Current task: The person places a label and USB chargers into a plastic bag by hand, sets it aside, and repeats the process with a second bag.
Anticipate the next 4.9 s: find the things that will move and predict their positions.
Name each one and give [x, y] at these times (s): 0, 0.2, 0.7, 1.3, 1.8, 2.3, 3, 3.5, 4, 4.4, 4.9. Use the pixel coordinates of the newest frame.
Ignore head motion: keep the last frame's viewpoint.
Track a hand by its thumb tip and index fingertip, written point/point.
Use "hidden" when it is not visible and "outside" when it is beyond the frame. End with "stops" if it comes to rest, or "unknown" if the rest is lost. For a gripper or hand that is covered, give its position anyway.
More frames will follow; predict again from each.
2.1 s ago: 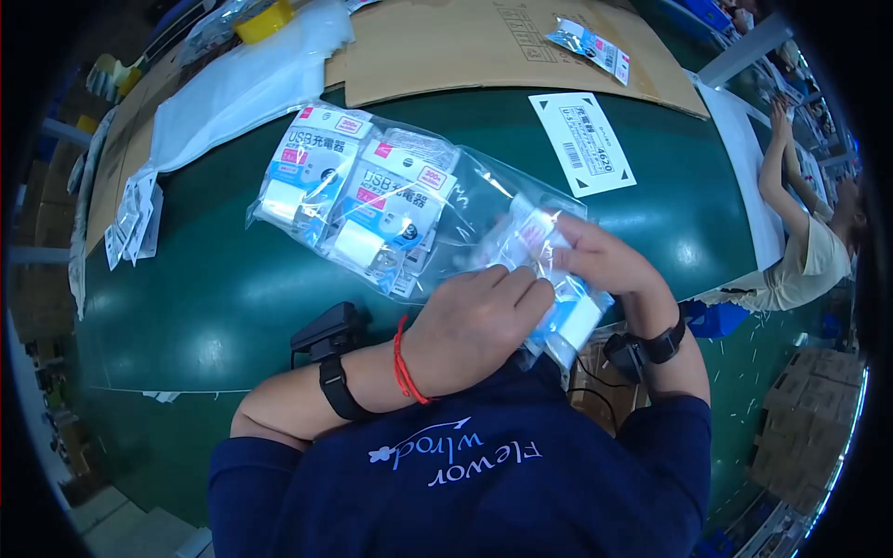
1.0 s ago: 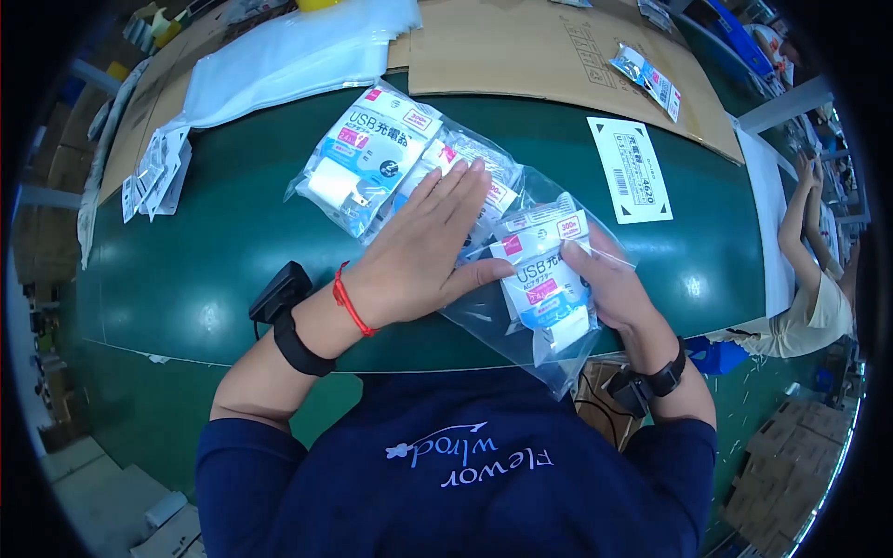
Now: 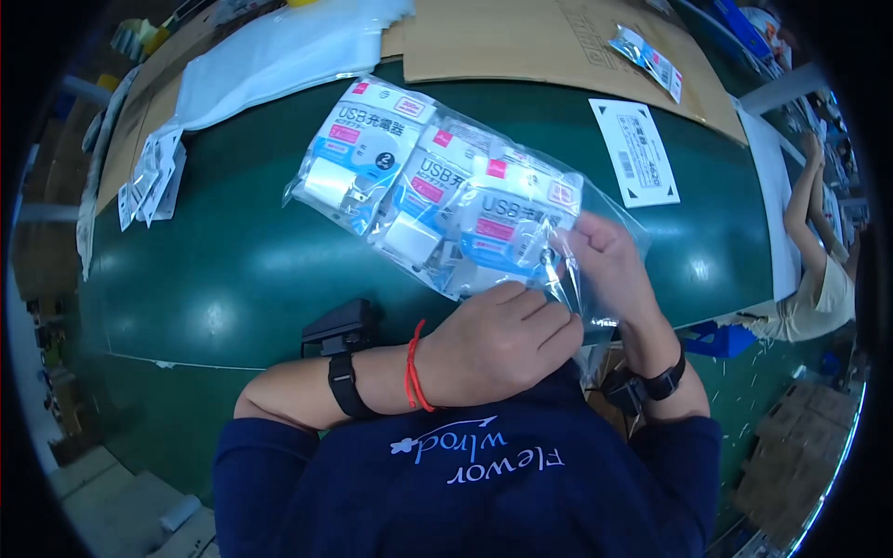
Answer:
clear plastic bag of USB chargers: [460, 209] [454, 205] [454, 202] [471, 204] [496, 214] [495, 211] [506, 220] [506, 220] [506, 220] [506, 220] [450, 204]
bunch of packaged USB chargers: [513, 223] [504, 222] [449, 196] [460, 189] [477, 183] [477, 183] [477, 183] [477, 183] [477, 183] [477, 183] [451, 175]
white Daiso barcode label: hidden hidden hidden hidden hidden hidden hidden [525, 140] [614, 170] [664, 296] [559, 243]
left hand: [551, 345]/[567, 328] [554, 352]/[567, 336] [575, 364]/[590, 321] [472, 231]/[448, 133] [495, 230]/[488, 143] [496, 224]/[496, 140] [507, 199]/[499, 106] [440, 116]/[468, 100] [409, 122]/[423, 108] [262, 112]/[263, 98] [310, 116]/[330, 113]
right hand: [556, 235]/[538, 224] [541, 234]/[527, 230] [502, 205]/[493, 215] [675, 275]/[648, 255] [689, 171]/[696, 182] [644, 179]/[652, 154] unknown

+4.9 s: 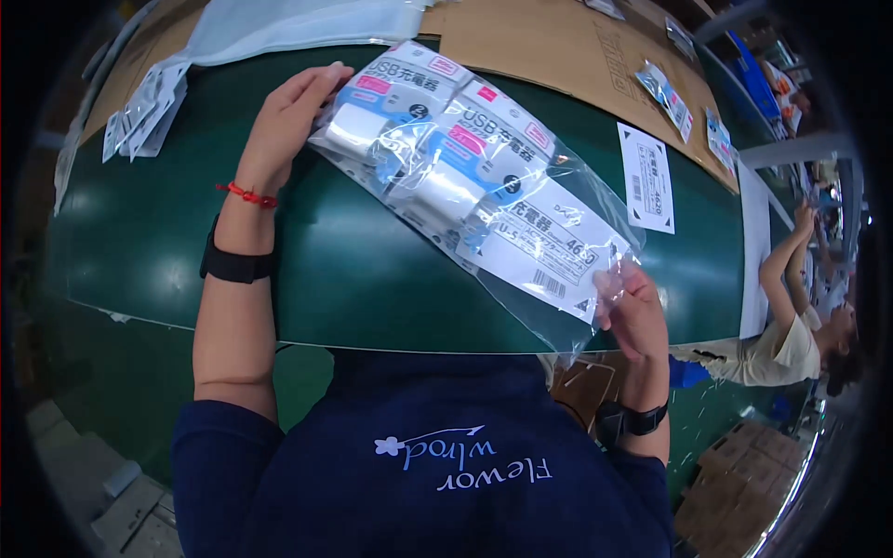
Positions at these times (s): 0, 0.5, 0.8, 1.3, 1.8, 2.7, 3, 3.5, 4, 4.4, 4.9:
clear plastic bag of USB chargers: [477, 188] [470, 189] [471, 189] [474, 189] [485, 198] [478, 207] [471, 198] [474, 194] [475, 198] [469, 191] [470, 189]
bunch of packaged USB chargers: [472, 160] [470, 162] [470, 160] [470, 158] [468, 163] [447, 221] [445, 216] [445, 213] [446, 217] [441, 204] [443, 203]
white Daiso barcode label: [551, 248] [575, 250] [577, 242] [586, 238] [580, 226] [495, 170] [498, 165] [500, 156] [497, 156] [487, 146] [472, 135]
right hand: [603, 274]/[596, 268] [627, 272]/[619, 261] [625, 262]/[620, 249] [630, 258]/[620, 253] [623, 241]/[615, 238] [562, 201]/[548, 187] [575, 205]/[562, 194] [574, 192]/[568, 183] [572, 185]/[564, 171] [569, 186]/[556, 175] [552, 182]/[542, 177]

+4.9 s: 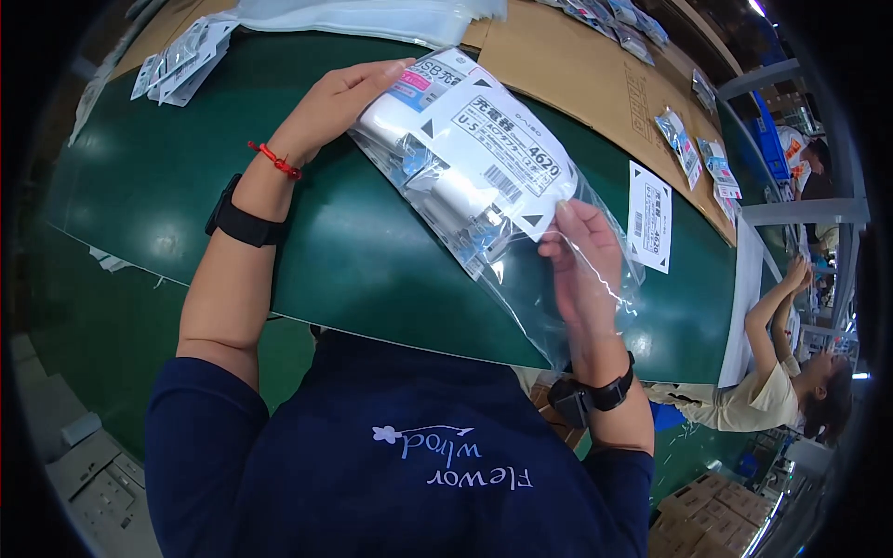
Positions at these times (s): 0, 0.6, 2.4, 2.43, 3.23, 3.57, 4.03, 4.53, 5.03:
clear plastic bag of USB chargers: [495, 195] [497, 193] [503, 202] [503, 201] [509, 219] [518, 232] [520, 237] stops
bunch of packaged USB chargers: [463, 206] [480, 218] [489, 225] [488, 224] [517, 214] [513, 216] [502, 201] [507, 206] [509, 206]
white Daiso barcode label: [500, 149] [483, 132] [485, 128] [484, 127] [474, 120] [483, 132] [479, 133] [487, 137] [487, 137]
left hand: [401, 70]/[416, 67] [404, 66]/[428, 67] [417, 72]/[439, 66] [419, 73]/[439, 66] [489, 204]/[531, 145] [502, 270]/[549, 210] [536, 379]/[545, 382] [541, 382]/[544, 380] [545, 386]/[550, 378]
right hand: [566, 205]/[558, 200] [559, 203]/[555, 192] [530, 243]/[523, 201] [526, 244]/[522, 200] [590, 295]/[589, 262] [622, 324]/[618, 301] [576, 387]/[579, 380] [563, 399]/[569, 388] [567, 398]/[580, 392]

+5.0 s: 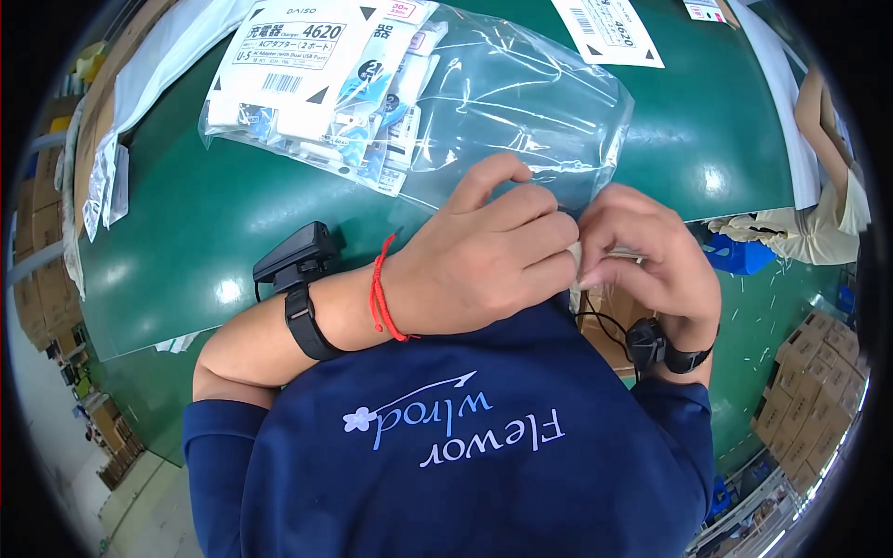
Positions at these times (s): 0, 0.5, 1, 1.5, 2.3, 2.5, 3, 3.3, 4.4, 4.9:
clear plastic bag of USB chargers: [419, 112] [420, 110] [420, 111] [445, 117] [428, 113] [426, 109] [415, 149] [413, 128] [362, 48] [365, 37]
bunch of packaged USB chargers: [374, 91] [368, 91] [371, 92] [368, 90] [393, 80] [397, 81] [395, 133] [407, 116] [392, 99] [401, 109]
white Daiso barcode label: [289, 56] [290, 53] [287, 57] [300, 49] [298, 51] [301, 53] [332, 49] [341, 38] [357, 10] [360, 9]
left hand: [550, 273]/[545, 261] [541, 269]/[541, 260] [537, 267]/[543, 260] [529, 283]/[541, 276] [407, 209]/[416, 191] [400, 220]/[410, 199] [336, 245]/[316, 223] [399, 215]/[398, 165] [222, 33]/[254, 22] [234, 8]/[264, 6]
right hand: [587, 280]/[601, 267] [596, 276]/[600, 248] [629, 237]/[641, 230] [745, 250]/[739, 244] [807, 183]/[819, 179] [671, 37]/[660, 4] [597, 137]/[555, 61] [540, 159]/[468, 117] outside outside

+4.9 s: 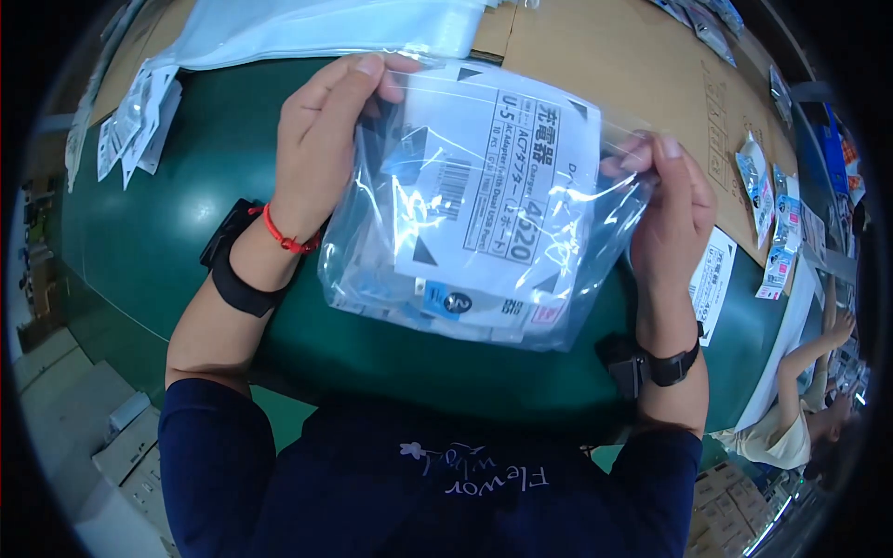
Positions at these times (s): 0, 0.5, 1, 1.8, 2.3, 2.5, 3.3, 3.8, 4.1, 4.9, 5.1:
clear plastic bag of USB chargers: [481, 209] [477, 209] [489, 183] [503, 186] [506, 204] [501, 207] [479, 218] [503, 211] [497, 216] [471, 208] [486, 212]
bunch of packaged USB chargers: [467, 304] [466, 311] [481, 239] [497, 241] [506, 248] [504, 250] [490, 266] [510, 261] [510, 259] [410, 257] [411, 265]
white Daiso barcode label: [500, 181] [505, 182] [521, 147] [526, 136] [515, 150] [516, 149] [518, 204] [544, 186] [537, 181] [486, 173] [495, 175]
left hand: [373, 64]/[407, 80] [398, 71]/[387, 95] [376, 49]/[376, 56] [414, 52]/[419, 66] [414, 53]/[432, 64] [409, 48]/[436, 64] [408, 38]/[438, 58] [448, 73]/[452, 78] [441, 70]/[449, 73] [477, 165]/[488, 80] [497, 161]/[534, 86]
right hand: [664, 142]/[625, 160] [616, 133]/[607, 166] [644, 124]/[628, 135] [504, 229]/[502, 206] [486, 217]/[500, 207] [489, 237]/[499, 219] [501, 166]/[508, 159] [533, 118]/[543, 112] [522, 111]/[534, 104] [633, 175]/[634, 126] [613, 165]/[611, 120]

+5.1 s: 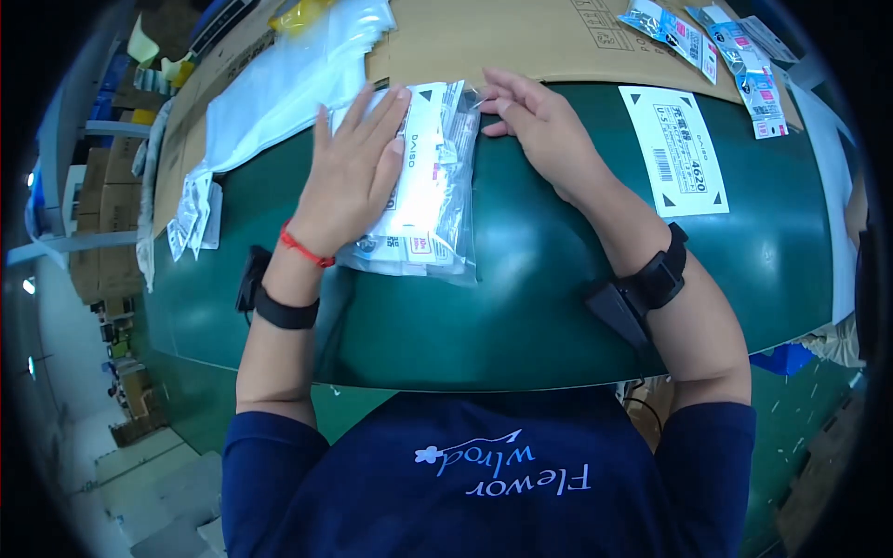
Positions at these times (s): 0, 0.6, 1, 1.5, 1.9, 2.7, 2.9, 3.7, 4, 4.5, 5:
clear plastic bag of USB chargers: [412, 181] [416, 192] [447, 215] [378, 8] outside outside stops
bunch of packaged USB chargers: [398, 251] [412, 262] [464, 317] hidden hidden hidden hidden hidden hidden hidden hidden
white Daiso barcode label: [416, 156] [411, 166] [433, 211] outside hidden hidden hidden hidden hidden hidden hidden
empty clear plastic bag: hidden hidden hidden hidden hidden [305, 78] [304, 44] [438, 244] [435, 250] [451, 185] [462, 181]
left hand: [393, 143]/[389, 87] [342, 142]/[366, 151] [347, 176]/[381, 149] [305, 6]/outside outside [302, 46]/[288, 60] [289, 9]/[289, 15] [499, 211]/[488, 152] [505, 247]/[505, 178] [429, 208]/[421, 153] [430, 211]/[420, 154]
right hand: [498, 99]/[488, 71] [484, 101]/[469, 94] [485, 91]/[468, 94] [481, 112]/[463, 109] [478, 131]/[460, 125] [484, 124]/[468, 116] [485, 126]/[468, 118] [540, 61]/[566, 20] [502, 184]/[464, 119] [570, 170]/[563, 100] unknown

